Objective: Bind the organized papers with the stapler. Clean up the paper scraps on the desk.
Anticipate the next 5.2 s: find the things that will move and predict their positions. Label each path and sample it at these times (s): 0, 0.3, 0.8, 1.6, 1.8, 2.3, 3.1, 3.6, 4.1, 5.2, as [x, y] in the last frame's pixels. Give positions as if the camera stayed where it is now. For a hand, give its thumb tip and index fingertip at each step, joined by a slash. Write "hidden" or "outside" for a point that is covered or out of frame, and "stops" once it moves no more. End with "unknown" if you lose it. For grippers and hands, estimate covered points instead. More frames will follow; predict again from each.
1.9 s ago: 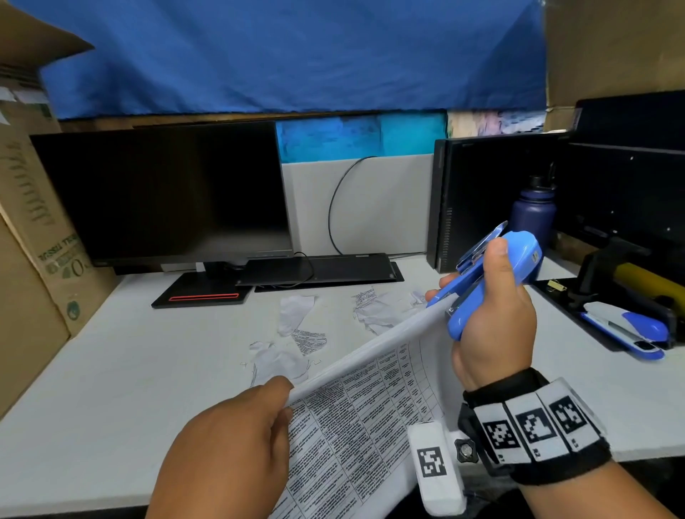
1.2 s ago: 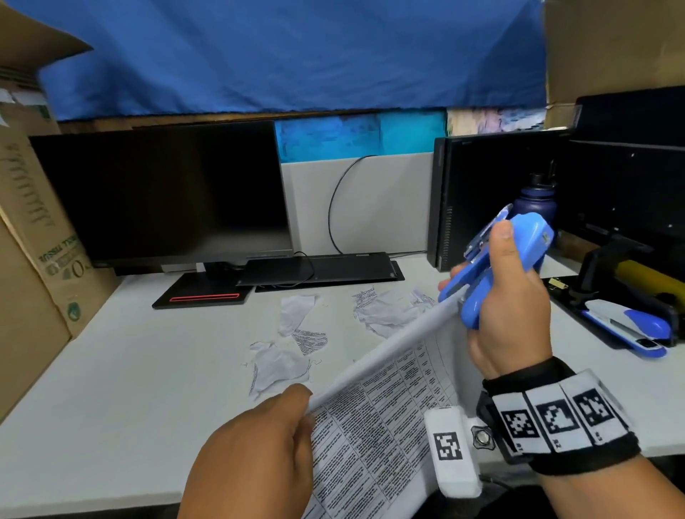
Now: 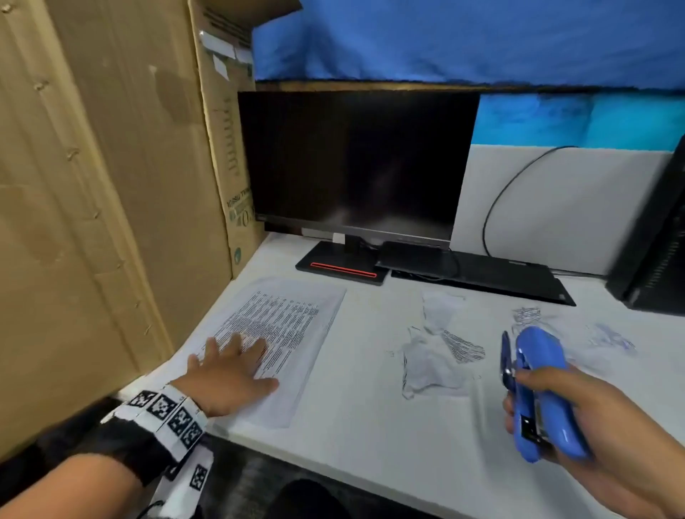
blue stapler: [541, 394] [378, 357] [326, 352] [330, 339] stops
stack of printed papers: [262, 340] [256, 340] [253, 329] stops
crumpled white paper scrap: [430, 364] [430, 364] [430, 364] [430, 364] [440, 365] [445, 351] [456, 324] [469, 279] [489, 271] hidden
white paper strip scrap: [441, 310] [441, 310] [441, 310] [441, 310] [441, 310] [441, 310] [456, 308] [486, 282] [514, 261] hidden
large crumpled paper scrap: [573, 340] [573, 340] [573, 340] [573, 340] [573, 340] [573, 340] [538, 317] [587, 270] [604, 270] outside
left hand: [277, 377]/[265, 335] [306, 392]/[292, 353] [295, 398]/[293, 370] [407, 345]/[404, 343] [433, 371]/[401, 341] [435, 352]/[427, 356] [445, 317]/[432, 303] [458, 279]/[455, 282] [476, 266]/[465, 283] [398, 385]/[402, 395]
right hand: [513, 382]/[504, 398] [353, 342]/[359, 351] [321, 312]/[345, 334] [617, 335]/[639, 319] [578, 329]/[622, 322] [607, 320]/[621, 324] [563, 335]/[561, 336] [605, 282]/[612, 283] [610, 288]/[631, 302] outside

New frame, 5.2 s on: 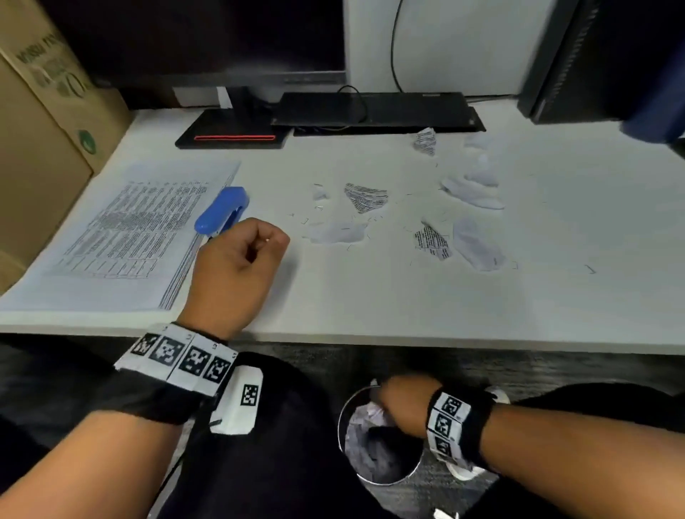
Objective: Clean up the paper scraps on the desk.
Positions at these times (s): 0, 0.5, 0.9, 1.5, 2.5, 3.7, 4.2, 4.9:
triangular printed paper scrap: [366, 198] [366, 198] [366, 198] [366, 198] [366, 198] [383, 204] [357, 137] [425, 294]
oval white paper scrap: [476, 245] [476, 245] [476, 245] [476, 252] [448, 193] [424, 142] [435, 81] [449, 295]
rectangular white paper scrap: [337, 232] [337, 232] [337, 232] [347, 229] [332, 184] [390, 190] [356, 111] [407, 299]
curved white paper scrap: [472, 194] [472, 194] [472, 194] [472, 194] [449, 193] hidden [439, 87] [460, 303]
small printed paper scrap: [425, 141] [425, 141] [425, 141] [425, 141] [425, 141] [421, 142] [407, 72] [434, 266]
left hand: [282, 240]/[287, 248] [292, 247]/[292, 257] [298, 260]/[306, 256] [337, 228]/[320, 222] [315, 193]/[303, 186] [364, 182]/[367, 187] [352, 123]/[356, 111] [416, 278]/[393, 255]
right hand: [382, 408]/[379, 402] [359, 411]/[369, 386] unknown

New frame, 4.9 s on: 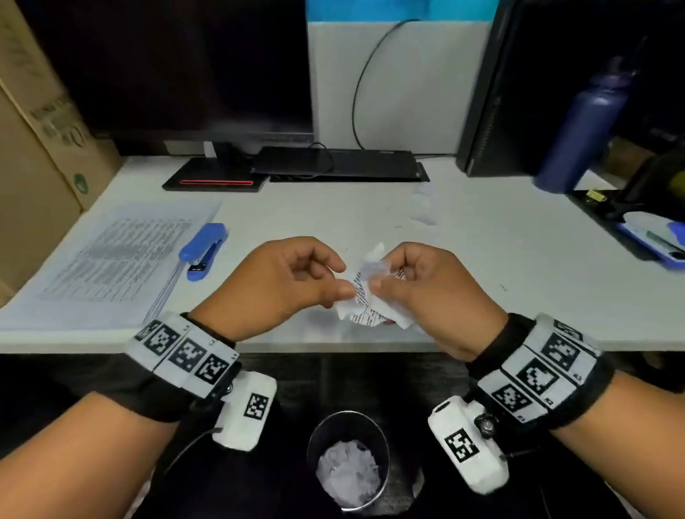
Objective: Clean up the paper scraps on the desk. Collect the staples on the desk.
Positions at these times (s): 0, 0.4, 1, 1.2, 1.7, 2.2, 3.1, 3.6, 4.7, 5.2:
triangular printed paper scrap: [366, 304] [357, 465] hidden hidden hidden hidden hidden hidden hidden hidden
pointed printed paper scrap: [382, 270] [382, 270] [382, 270] [382, 270] [382, 270] [382, 277] [344, 188] [344, 260] hidden hidden
oval white paper scrap: [385, 305] [342, 453] hidden hidden hidden hidden hidden hidden hidden hidden
small white paper scrap: [424, 213] [424, 213] [424, 213] [424, 213] [424, 213] [424, 216] [428, 148] [354, 264] hidden hidden
tiny white paper scrap: [425, 189] [425, 189] [425, 189] [425, 189] [425, 189] [426, 174] [427, 137] [354, 256] hidden hidden
left hand: [355, 288]/[341, 274] [271, 271]/[261, 292] [276, 284]/[266, 297] [270, 284]/[265, 297] [382, 243]/[390, 243] [384, 275]/[396, 268] [357, 195]/[342, 190] [353, 242]/[347, 265] [253, 260]/[260, 264] [268, 270]/[263, 258]
right hand: [368, 283]/[379, 283] [353, 445]/[331, 427] [340, 414]/[337, 415] [330, 421]/[319, 419] [449, 197]/[443, 196] [430, 214]/[421, 208] [436, 156]/[438, 146] [351, 271]/[358, 274] [335, 419]/[335, 413] [423, 327]/[404, 328]

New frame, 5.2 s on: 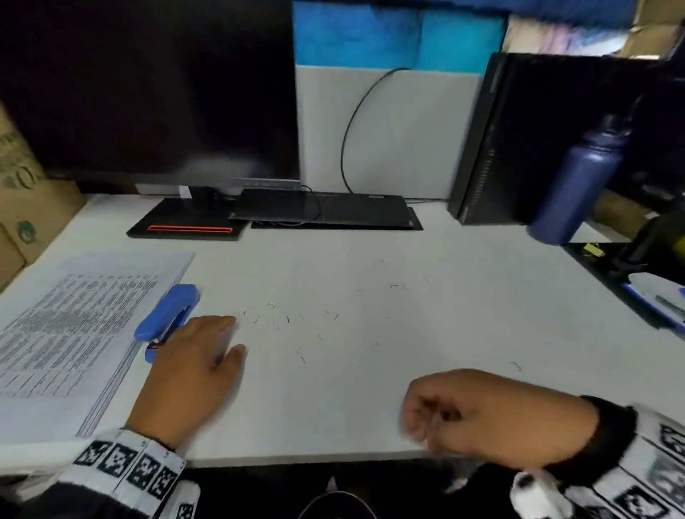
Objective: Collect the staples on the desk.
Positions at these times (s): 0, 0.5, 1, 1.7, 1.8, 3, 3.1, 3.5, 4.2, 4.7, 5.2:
left hand: [244, 344]/[237, 326] [302, 363]/[265, 315] [261, 321]/[285, 285] [258, 344]/[284, 326] [259, 365]/[302, 335] [379, 510]/[383, 420] outside/[392, 434] [306, 396]/[304, 351] [367, 411]/[349, 345] [316, 408]/[321, 348] [258, 357]/[267, 361]
right hand: [437, 435]/[413, 436] [424, 418]/[459, 339] [397, 391]/[399, 321] [401, 407]/[404, 420] [386, 441]/[385, 457] [338, 442]/[332, 420] [352, 451]/[333, 443] [359, 421]/[330, 414] [366, 408]/[342, 395] [352, 445]/[338, 447] [354, 487]/[351, 500]

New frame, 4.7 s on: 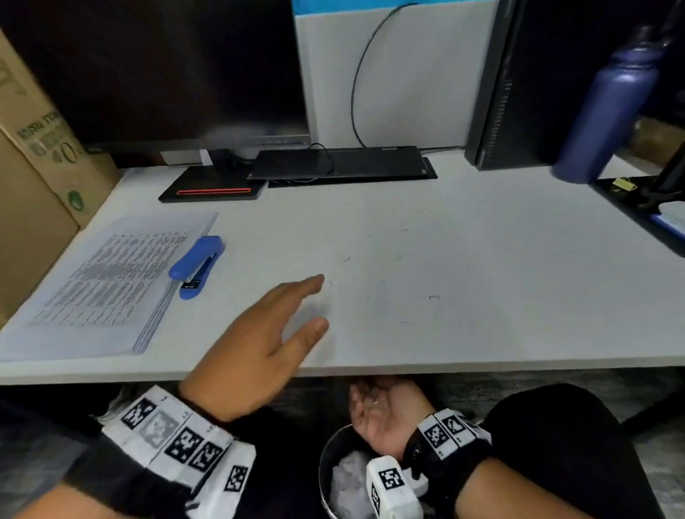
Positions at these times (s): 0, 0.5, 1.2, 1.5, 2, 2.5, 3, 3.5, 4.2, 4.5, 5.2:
left hand: [322, 324]/[327, 277] [276, 295]/[285, 299] [288, 275]/[295, 259] [337, 254]/[310, 223] [344, 308]/[358, 274] [329, 214]/[301, 201] [368, 285]/[367, 240] [342, 278]/[350, 280] [295, 260]/[304, 269] [293, 256]/[306, 241] [338, 267]/[329, 271]
right hand: [367, 375]/[354, 376] [374, 417]/[371, 426] [391, 354]/[366, 374] [428, 216]/[424, 225] [372, 209]/[391, 201] [436, 213]/[452, 207] [389, 254]/[397, 232] [384, 256]/[368, 256] [320, 227]/[330, 222] [329, 229]/[346, 224] [357, 274]/[374, 268]

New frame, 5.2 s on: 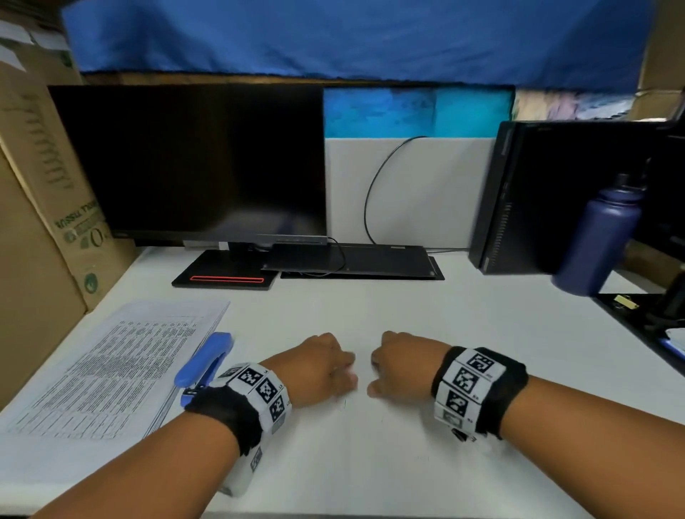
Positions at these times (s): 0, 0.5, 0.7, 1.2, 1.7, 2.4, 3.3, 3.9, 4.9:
loose metal staples: [359, 407] [359, 407] [359, 407] [359, 407] [359, 407] [359, 407] [425, 411] [456, 399] [437, 412]
left hand: [351, 378]/[341, 380] [336, 381]/[348, 386] [324, 379]/[336, 384] [423, 356]/[437, 356] [323, 375]/[323, 392] [356, 389]/[362, 400] [426, 365]/[431, 376] [330, 420]/[328, 417] [419, 380]/[426, 380]
right hand: [371, 388]/[388, 379] [387, 368]/[379, 371] [397, 336]/[392, 339] [419, 360]/[401, 344] [472, 358]/[446, 357] [467, 359]/[438, 362] [427, 374]/[405, 364] [455, 361]/[433, 357] [437, 372]/[410, 364]

